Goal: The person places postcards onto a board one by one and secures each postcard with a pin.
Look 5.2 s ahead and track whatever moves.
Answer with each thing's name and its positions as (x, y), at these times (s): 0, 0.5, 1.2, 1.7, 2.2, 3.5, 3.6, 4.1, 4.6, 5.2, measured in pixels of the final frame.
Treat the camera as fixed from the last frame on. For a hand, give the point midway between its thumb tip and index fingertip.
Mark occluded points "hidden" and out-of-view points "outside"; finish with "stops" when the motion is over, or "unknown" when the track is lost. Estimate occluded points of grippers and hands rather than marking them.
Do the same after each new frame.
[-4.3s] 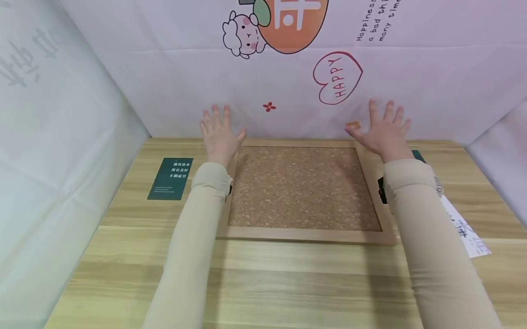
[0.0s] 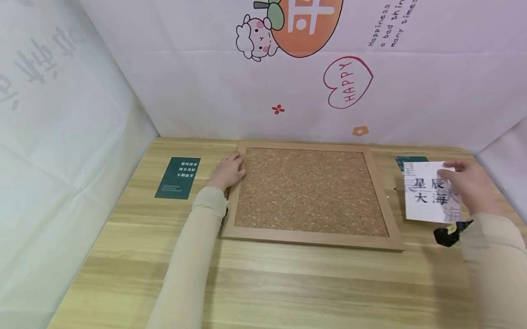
white postcard with large black Chinese characters: (431, 192) (387, 172) (327, 169) (303, 178) (286, 182) (259, 194) (259, 194) stops
right hand: (448, 167) (404, 151) (343, 152) (317, 159) (300, 165) (275, 176) (275, 177) (273, 181) (270, 182) (266, 189)

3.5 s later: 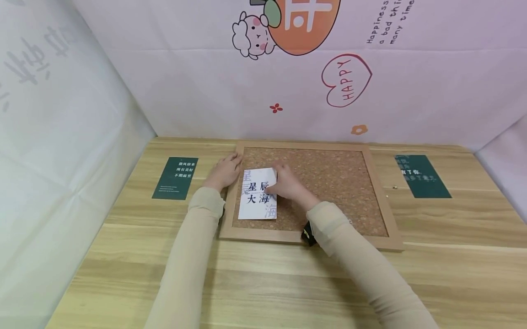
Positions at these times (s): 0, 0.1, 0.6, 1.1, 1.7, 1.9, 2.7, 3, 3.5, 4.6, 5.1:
right hand: (274, 176) (273, 177) (271, 180) (268, 182) (265, 189) stops

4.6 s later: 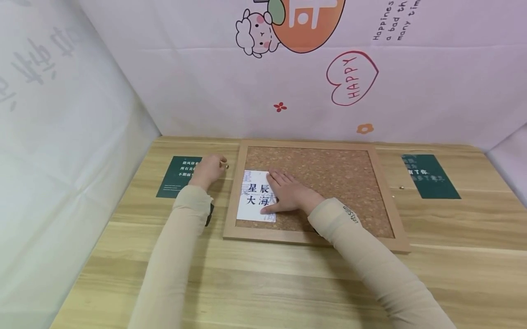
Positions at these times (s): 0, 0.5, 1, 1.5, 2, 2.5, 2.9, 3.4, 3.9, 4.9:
small metal pushpin: (226, 166) (227, 165) (237, 163) (247, 161) (258, 170) (260, 172) (260, 174) (261, 173) (260, 175) hidden
left hand: (231, 164) (234, 166) (234, 165) (253, 160) (263, 168) (266, 171) (266, 174) (267, 173) (265, 174) (264, 177)

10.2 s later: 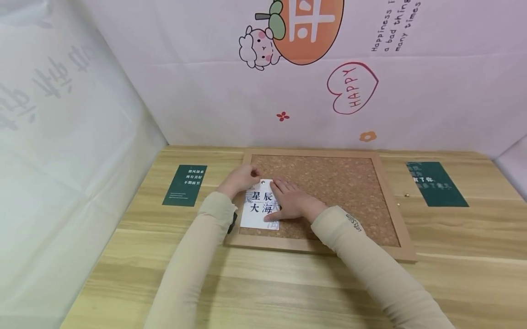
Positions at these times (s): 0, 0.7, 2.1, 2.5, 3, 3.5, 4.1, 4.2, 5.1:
left hand: (266, 178) (257, 172) (258, 175) unknown

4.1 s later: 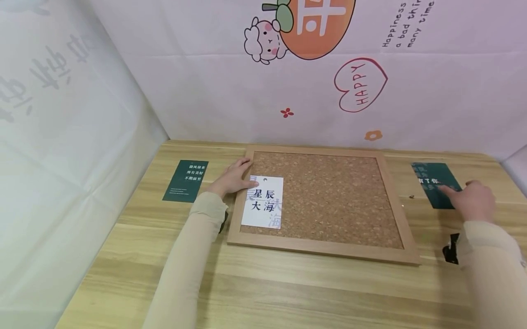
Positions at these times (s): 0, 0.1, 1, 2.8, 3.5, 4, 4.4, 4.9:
dark green postcard with large faded lettering: (441, 186) (441, 186) (439, 186) (449, 172) (388, 179) (347, 184) (330, 193) (317, 201)
right hand: (460, 187) (461, 189) (458, 198) (485, 171) unknown

